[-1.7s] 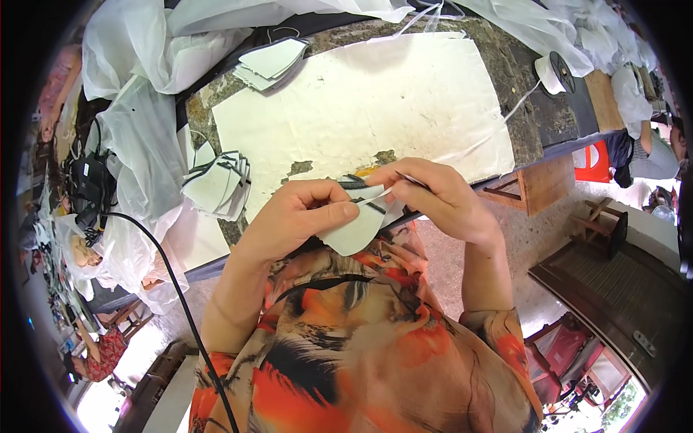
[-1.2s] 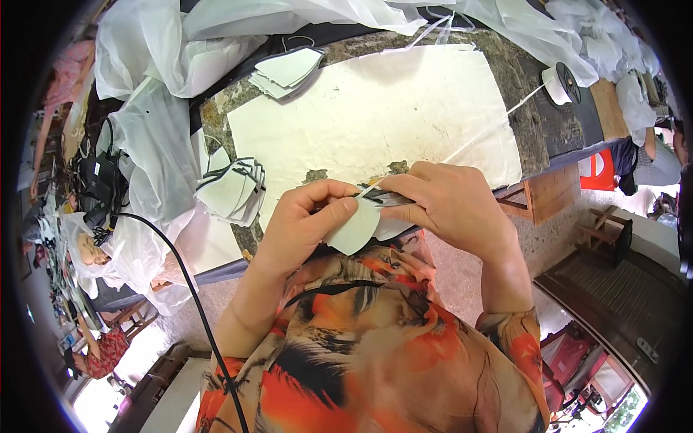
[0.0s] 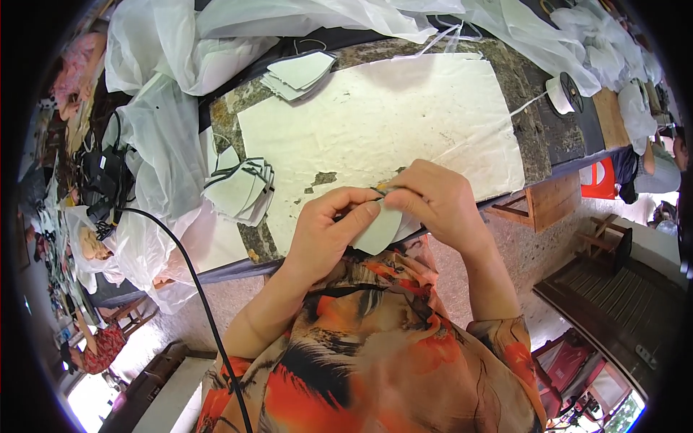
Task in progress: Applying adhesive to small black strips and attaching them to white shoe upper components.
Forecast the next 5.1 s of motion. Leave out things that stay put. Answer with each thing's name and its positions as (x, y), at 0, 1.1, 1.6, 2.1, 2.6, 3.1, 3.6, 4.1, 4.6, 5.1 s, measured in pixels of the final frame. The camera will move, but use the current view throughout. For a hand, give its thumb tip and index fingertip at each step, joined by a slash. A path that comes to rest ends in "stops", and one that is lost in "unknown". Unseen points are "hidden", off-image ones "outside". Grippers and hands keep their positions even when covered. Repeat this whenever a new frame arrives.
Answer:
small metal thread snips: hidden hidden (413, 236) (377, 210) (369, 201) (370, 196) (386, 192) (397, 191) (397, 197) (418, 197)
white shoe upper piece with black edge: (377, 227) (240, 197) stops
white shoe upper piece with black edge: hidden (389, 209) (389, 209) hidden hidden hidden (376, 222) (382, 220) (384, 221) (391, 219)
thin white adhesive tape strip: (471, 140) (481, 166) (479, 175) (470, 157) (467, 157) (468, 159) (477, 170) (479, 161) (480, 161) (486, 161)
left hand: (371, 207)/(376, 202) (374, 208)/(374, 206) (363, 231)/(363, 224) (366, 248)/(370, 224) (364, 249)/(369, 225) (365, 249)/(371, 224) (361, 246)/(371, 220) (374, 245)/(371, 210) (383, 238)/(376, 205) (380, 236)/(382, 205)
right hand: (388, 196)/(397, 190) (394, 241)/(383, 231) (386, 239)/(387, 227) (374, 217)/(381, 205) (374, 206)/(381, 201) (373, 202)/(381, 198) (381, 198)/(391, 193) (395, 196)/(401, 190) (396, 203)/(403, 195) (411, 202)/(418, 198)

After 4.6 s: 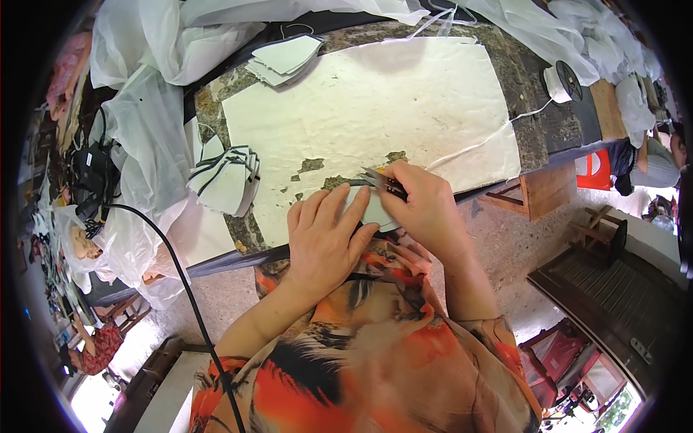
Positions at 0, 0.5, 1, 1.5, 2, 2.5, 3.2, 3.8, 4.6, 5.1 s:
small metal thread snips: (386, 183) (408, 183) (410, 177) (411, 178) (423, 188) (416, 188) (410, 191) (401, 186) (395, 166) (399, 174)
white shoe upper piece with black edge: (371, 209) (379, 206) (383, 204) (386, 204) (390, 207) (376, 205) (384, 210) (376, 206) (362, 190) (356, 202)
thin white adhesive tape strip: (473, 146) (480, 146) (482, 147) (487, 142) (491, 146) (486, 142) (483, 138) (474, 130) (466, 115) (470, 117)
left hand: (372, 226)/(364, 191) (368, 224)/(370, 192) (365, 222)/(380, 194) (367, 223)/(381, 191) (368, 222)/(372, 188) (366, 222)/(350, 178) (357, 205)/(351, 157) (355, 193)/(349, 150) (344, 168)/(341, 139) (347, 164)/(342, 133)
right hand: (385, 190)/(392, 181) (401, 188)/(408, 185) (407, 184)/(414, 180) (407, 182)/(414, 180) (409, 196)/(409, 178) (407, 194)/(405, 175) (410, 202)/(387, 174) (379, 197)/(376, 181) (367, 179)/(360, 162) (373, 191)/(375, 184)

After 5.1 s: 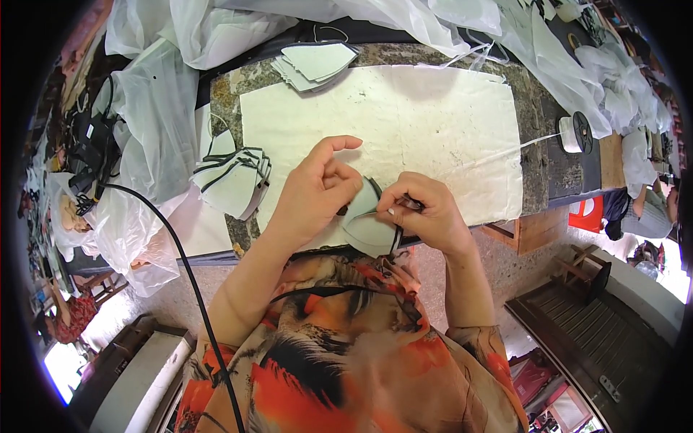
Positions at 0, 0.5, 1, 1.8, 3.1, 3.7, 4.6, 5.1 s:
small metal thread snips: (409, 202) (412, 200) (414, 195) (422, 197) (413, 211) (415, 216) (385, 216) (385, 215)
white shoe upper piece with black edge: (370, 231) (378, 227) (371, 211) (373, 215) (372, 239) (369, 241) (358, 241) (368, 240)
thin white adhesive tape strip: (487, 159) (486, 159) (492, 158) (494, 157) (490, 175) stops
left hand: (359, 184)/(359, 151) (371, 213)/(377, 179) (360, 204)/(363, 184) (367, 203)/(362, 190) (372, 236)/(370, 228) (372, 238)/(369, 227) (365, 223)/(363, 222) (372, 225)/(372, 220)
right hand: (381, 215)/(384, 209) (382, 212)/(379, 196) (386, 213)/(386, 193) (399, 206)/(398, 198) (395, 221)/(399, 210) (390, 223)/(395, 213) (393, 225)/(392, 211) (385, 227)/(393, 208)

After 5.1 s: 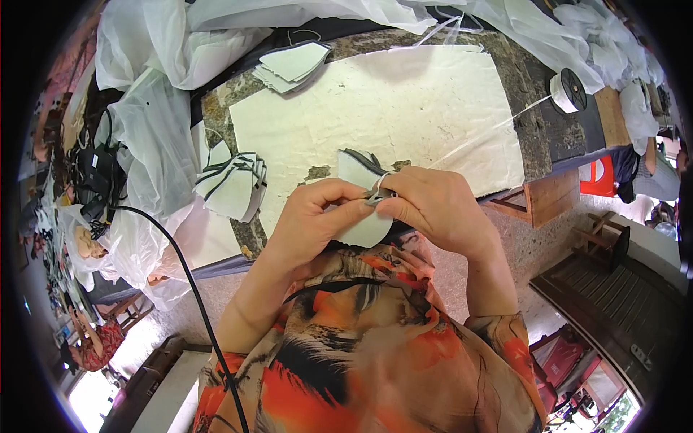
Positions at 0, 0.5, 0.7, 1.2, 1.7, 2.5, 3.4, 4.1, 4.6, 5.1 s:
small metal thread snips: (379, 197) (390, 173) (404, 172) (400, 180) (399, 183) (385, 220) (358, 182) (351, 177) (352, 177) (345, 179)
white shoe upper piece with black edge: (365, 224) (354, 223) (267, 207) (221, 191) stops
white shoe upper piece with black edge: (357, 172) (357, 172) (357, 172) (362, 185) (367, 191) (360, 196) hidden (347, 197) stops
thin white adhesive tape strip: (478, 136) (478, 128) (478, 128) (478, 128) (478, 128) (466, 146) (458, 140) (460, 137) stops
left hand: (367, 209)/(368, 204) (351, 209)/(351, 206) (270, 198)/(271, 188) (349, 187)/(346, 147) (353, 198)/(351, 158) (348, 208)/(350, 188) (316, 217)/(318, 207) (336, 217)/(337, 204) (335, 212)/(334, 202) (337, 212)/(339, 198)
right hand: (379, 208)/(387, 189) (392, 178)/(393, 176) (404, 175)/(404, 173) (390, 195)/(393, 169) (390, 196)/(395, 177) (386, 214)/(376, 206) (347, 186)/(358, 181) stops

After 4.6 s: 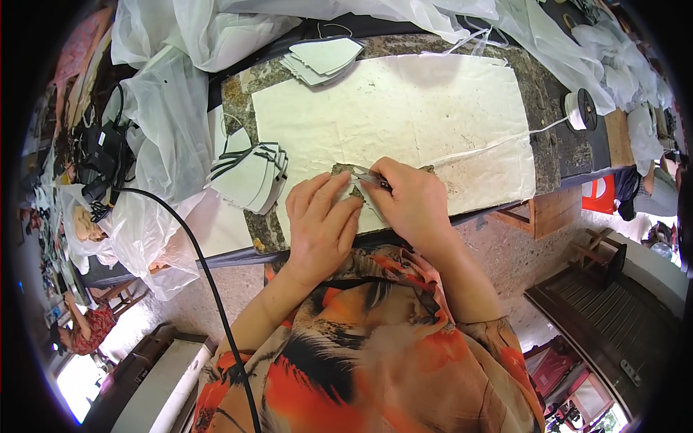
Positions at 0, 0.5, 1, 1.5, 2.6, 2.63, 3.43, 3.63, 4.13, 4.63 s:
small metal thread snips: (374, 178) (367, 179) (390, 172) (406, 173) (419, 189) (420, 189) (424, 181) (422, 183) (425, 192) (424, 185)
white shoe upper piece with black edge: (368, 196) (372, 197) (376, 197) (385, 198) (393, 201) stops
thin white adhesive tape strip: (485, 147) (485, 146) (490, 151) (493, 153) (495, 153) (495, 153) (500, 152) (502, 151) (502, 155) (504, 163)
left hand: (354, 211)/(354, 201) (355, 211)/(359, 197) (358, 207)/(362, 184) (367, 201)/(367, 179) (369, 212)/(388, 186) (369, 211)/(389, 186) (372, 208)/(389, 179) (384, 206)/(384, 173) (385, 206)/(389, 178) (385, 207)/(386, 179)
right hand: (367, 183)/(377, 180) (366, 185)/(378, 177) (386, 177)/(396, 172) (400, 180)/(408, 175) (412, 193)/(418, 185) (413, 193)/(418, 186) (418, 184)/(425, 183) (418, 187)/(419, 178) (417, 195)/(416, 179) (416, 190)/(420, 180)

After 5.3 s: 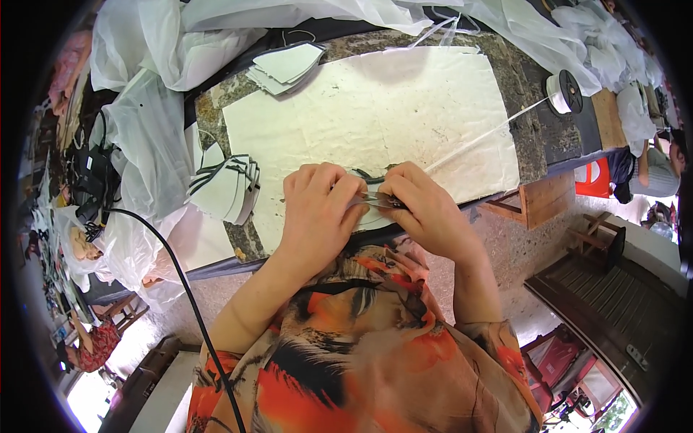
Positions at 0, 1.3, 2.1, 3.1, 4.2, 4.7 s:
small metal thread snips: (381, 200) (408, 183) (394, 195) (379, 182) (405, 178) (397, 180)
white shoe upper piece with black edge: (369, 207) (365, 223) (350, 215) (364, 212) (375, 212) (358, 209)
thin white adhesive tape strip: (472, 142) (478, 141) (473, 130) (478, 127) (473, 134) (466, 125)
left hand: (359, 207)/(359, 191) (367, 211)/(367, 210) (349, 197)/(355, 187) (365, 194)/(367, 186) (355, 205)/(360, 164) (331, 209)/(330, 155)
right hand: (386, 203)/(389, 193) (388, 198)/(389, 181) (395, 200)/(392, 182) (380, 194)/(390, 176) (388, 188)/(393, 180) (384, 189)/(386, 176)

